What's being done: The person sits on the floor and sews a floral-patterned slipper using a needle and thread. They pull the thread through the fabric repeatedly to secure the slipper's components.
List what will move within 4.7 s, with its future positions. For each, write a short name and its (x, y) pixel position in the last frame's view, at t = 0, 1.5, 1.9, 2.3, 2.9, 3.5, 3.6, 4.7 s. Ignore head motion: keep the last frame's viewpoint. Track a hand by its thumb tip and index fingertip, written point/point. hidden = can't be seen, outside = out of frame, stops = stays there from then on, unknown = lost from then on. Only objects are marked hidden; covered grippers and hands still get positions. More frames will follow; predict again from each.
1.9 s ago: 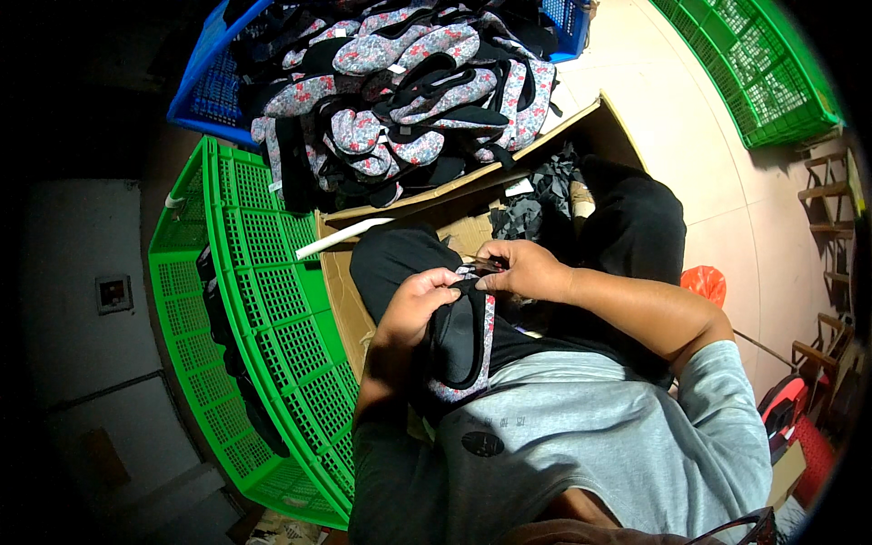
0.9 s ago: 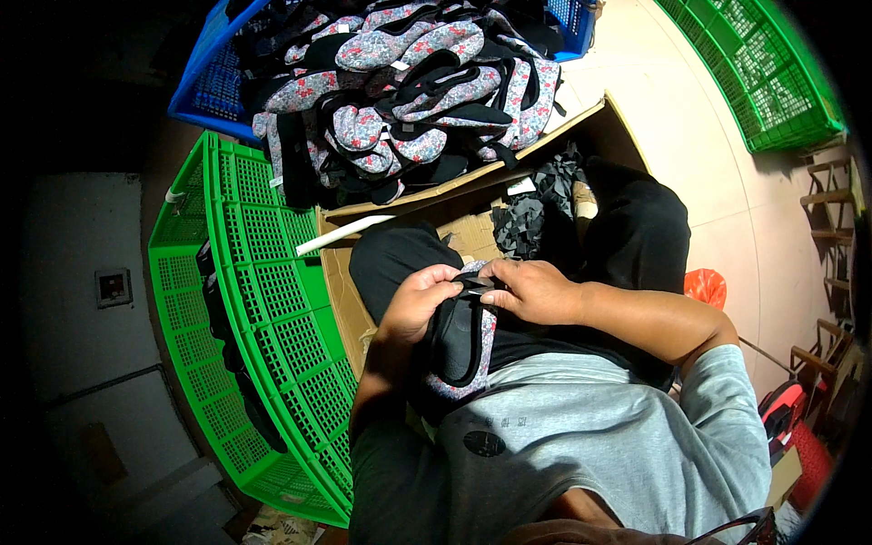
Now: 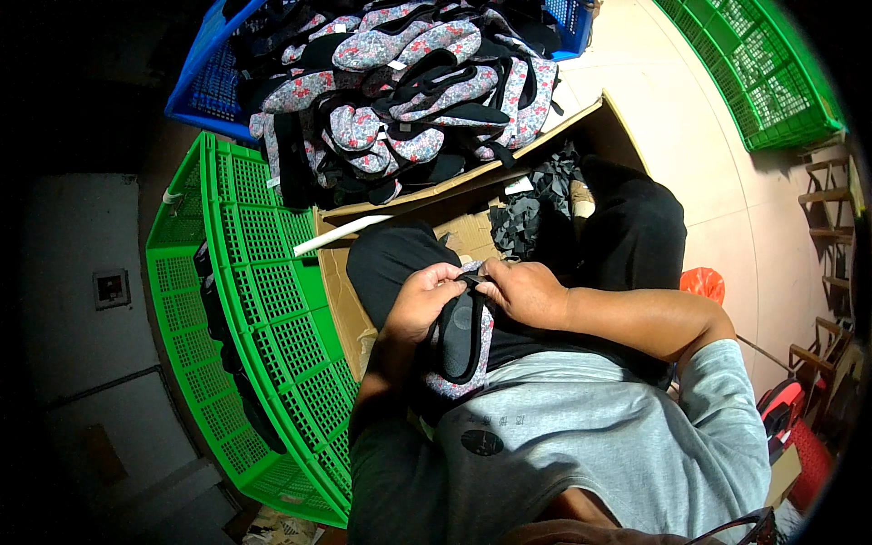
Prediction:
floral and black fabric slipper: (461, 337) (464, 340) (487, 325) (487, 311) (483, 326) (478, 329) (475, 329) (396, 293)
small metal thread snips: (477, 278) (496, 251) (495, 224) (501, 218) (501, 258) (492, 262) (494, 259) (496, 243)
left hand: (462, 284)/(469, 280) (468, 279)/(453, 250) (482, 249)/(472, 229) (467, 252)/(465, 218) (457, 286)/(466, 262) (459, 293)/(480, 283) (449, 289)/(474, 282) (371, 306)/(363, 288)
right hand: (482, 290)/(490, 274) (482, 278)/(484, 238) (488, 249)/(491, 205) (505, 241)/(503, 215) (507, 280)/(490, 266) (488, 289)/(480, 281) (485, 289)/(476, 280) (482, 254)/(472, 261)

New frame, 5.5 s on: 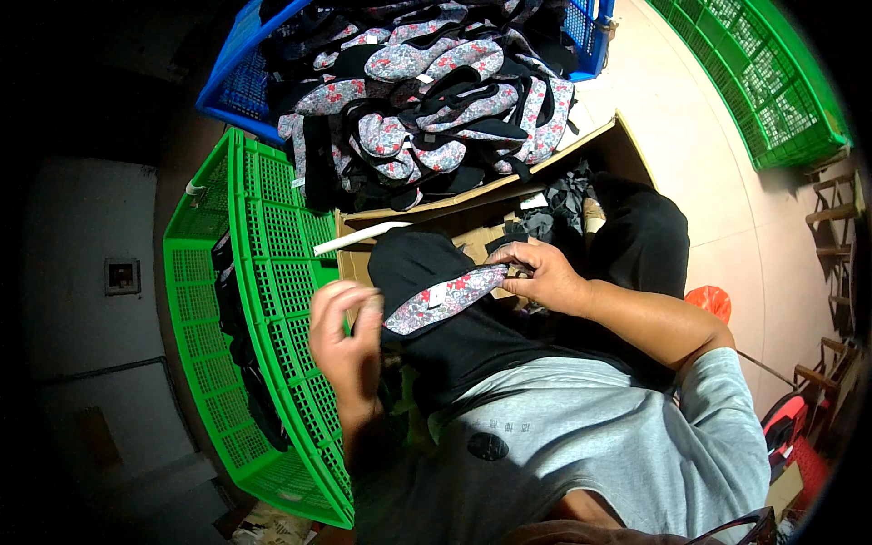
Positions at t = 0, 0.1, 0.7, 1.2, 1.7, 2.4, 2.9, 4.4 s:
floral and black fabric slipper: (441, 300) (455, 296) (457, 269) (430, 304) (458, 313) (468, 316) (467, 320) (503, 298)
small metal thread snips: (515, 270) (513, 271) (515, 243) (527, 230) (507, 254) (489, 272) (503, 255) hidden
left hand: (369, 302)/(363, 295) (428, 292)/(423, 275) (461, 265)/(443, 232) (429, 268)/(452, 254) (467, 290)/(477, 303) (476, 296)/(490, 305) (478, 290)/(501, 296) (492, 269)/(451, 221)
right hand: (501, 289)/(492, 265) (500, 293)/(490, 269) (491, 265)/(486, 249) (509, 229)/(496, 245) (499, 263)/(505, 248) (494, 284)/(497, 263) (502, 257)/(501, 253) (504, 251)/(504, 234)

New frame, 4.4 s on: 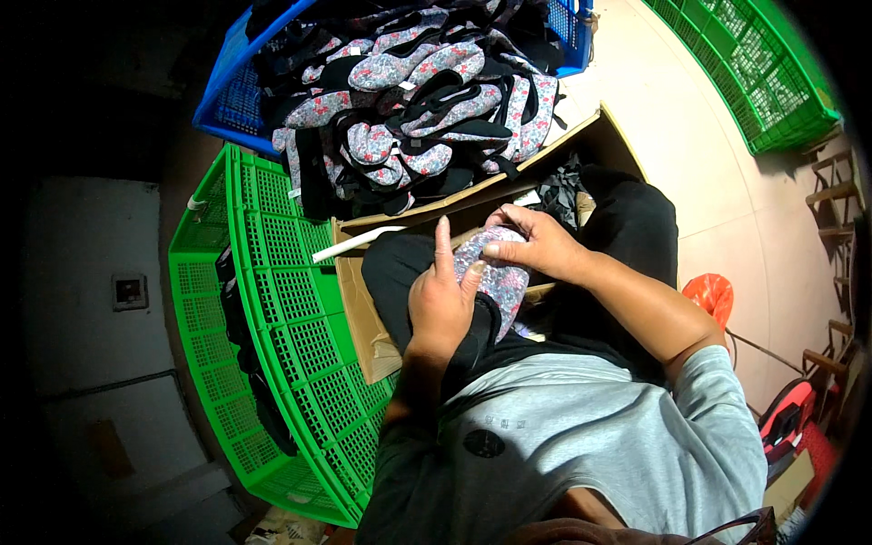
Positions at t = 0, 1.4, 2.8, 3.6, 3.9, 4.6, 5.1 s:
floral and black fabric slipper: (490, 293) (453, 342) (443, 296) (441, 306) (447, 304) (425, 282) (426, 290)
small metal thread snips: hidden hidden (461, 264) (476, 273) (483, 286) (457, 308) (491, 292)
left hand: (479, 266)/(437, 221) (436, 323)/(429, 330) (436, 321)/(435, 311) (457, 329)/(436, 304) (463, 326)/(442, 304) (391, 268)/(389, 268) (379, 293)/(363, 276)
right hand: (488, 247)/(489, 230) (460, 343)/(473, 329) (445, 267)/(461, 263) (458, 299)/(461, 290) (483, 301)/(484, 277) (459, 321)/(458, 309) (484, 310)/(484, 294)

